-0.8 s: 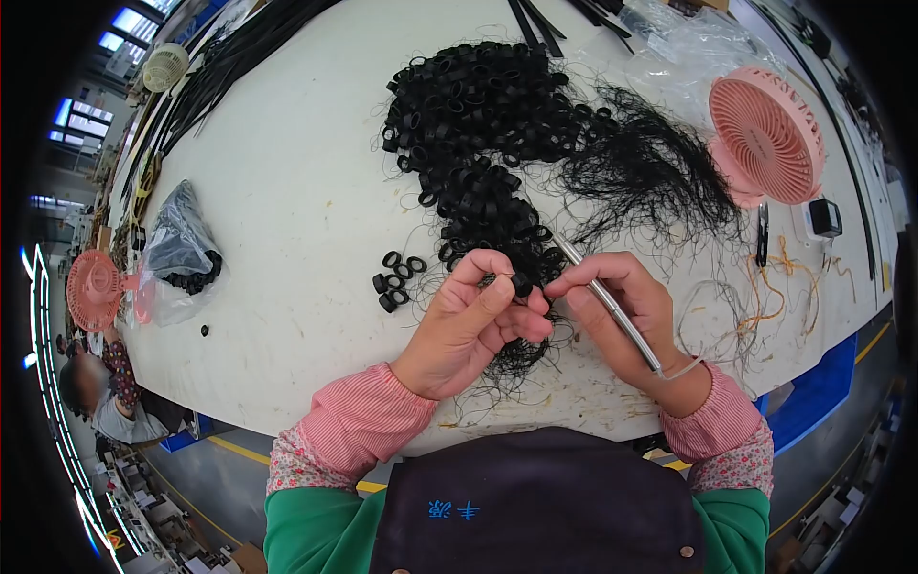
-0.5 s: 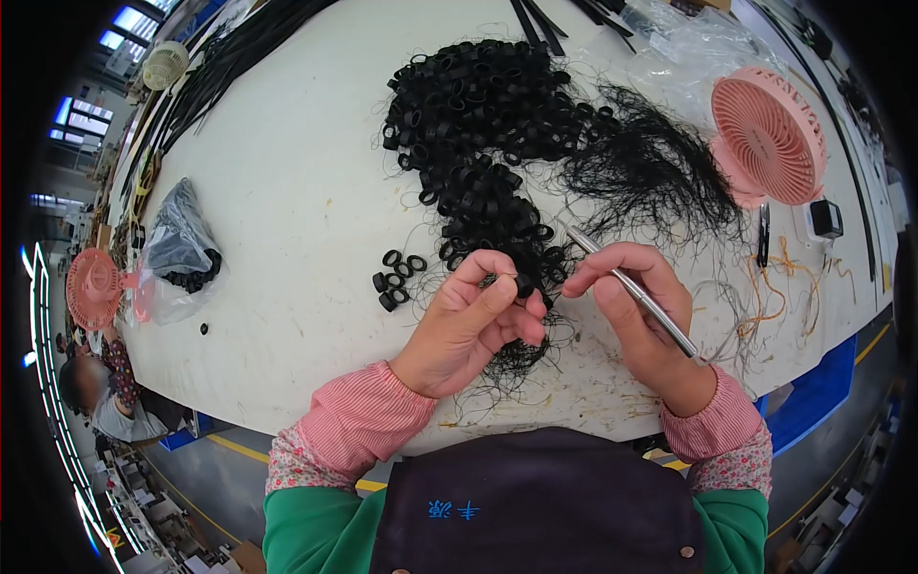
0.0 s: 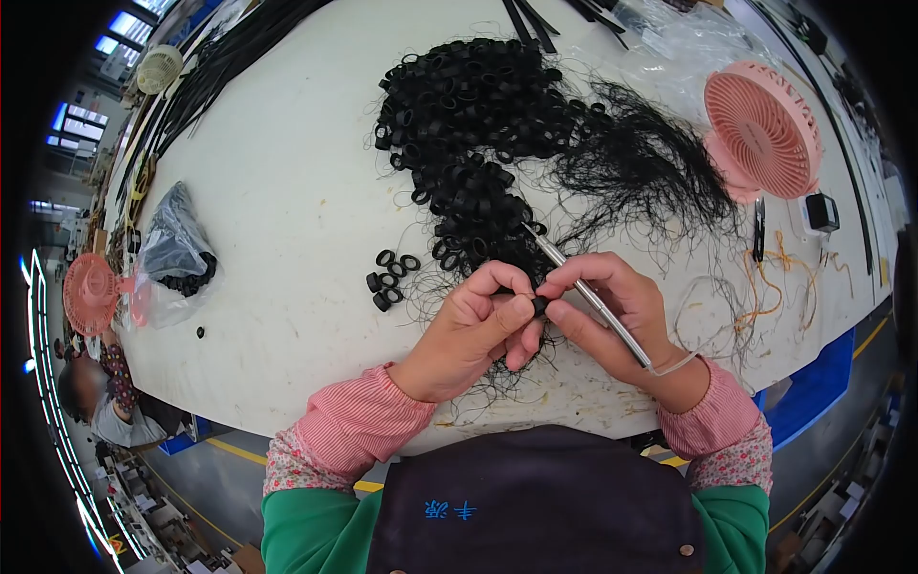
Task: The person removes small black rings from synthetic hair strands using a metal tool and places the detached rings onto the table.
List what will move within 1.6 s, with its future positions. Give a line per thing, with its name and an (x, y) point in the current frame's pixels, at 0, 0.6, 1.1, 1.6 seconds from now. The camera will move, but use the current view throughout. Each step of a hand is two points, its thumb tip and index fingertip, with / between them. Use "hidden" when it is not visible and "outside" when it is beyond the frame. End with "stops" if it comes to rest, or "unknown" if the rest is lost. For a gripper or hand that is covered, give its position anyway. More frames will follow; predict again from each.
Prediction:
silver metal tool: (591, 298) (621, 296) (629, 296) (593, 297)
left hand: (520, 301)/(526, 297) (501, 274)/(506, 279) (497, 275)/(504, 279) (535, 333)/(528, 284)
right hand: (557, 307)/(557, 277) (595, 301)/(571, 297) (592, 303)/(574, 292) (552, 324)/(557, 279)

